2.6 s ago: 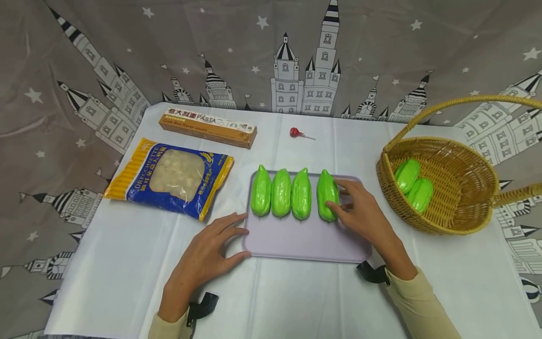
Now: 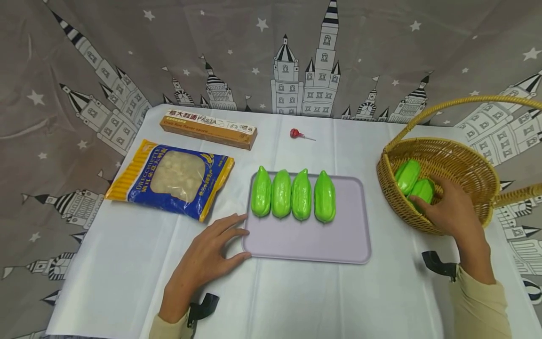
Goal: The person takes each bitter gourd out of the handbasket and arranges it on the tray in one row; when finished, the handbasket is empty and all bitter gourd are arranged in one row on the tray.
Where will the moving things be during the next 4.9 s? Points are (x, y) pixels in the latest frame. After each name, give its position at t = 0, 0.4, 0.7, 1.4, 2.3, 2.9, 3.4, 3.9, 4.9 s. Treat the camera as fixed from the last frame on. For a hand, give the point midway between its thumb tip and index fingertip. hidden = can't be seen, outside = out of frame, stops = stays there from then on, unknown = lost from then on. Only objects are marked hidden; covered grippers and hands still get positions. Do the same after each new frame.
green bitter gourd: (421, 193) (424, 192) (428, 190) (423, 184) (366, 194) (345, 196) (339, 198) stops
right hand: (409, 187) (415, 187) (419, 183) (415, 180) (355, 191) (334, 192) (328, 192) (330, 192) (390, 169)

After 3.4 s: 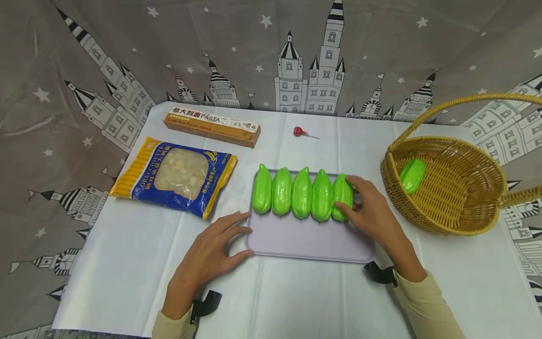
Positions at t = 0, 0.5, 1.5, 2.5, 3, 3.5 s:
right hand: (331, 191) (333, 191) (394, 168) (402, 171) (412, 166) (410, 170)

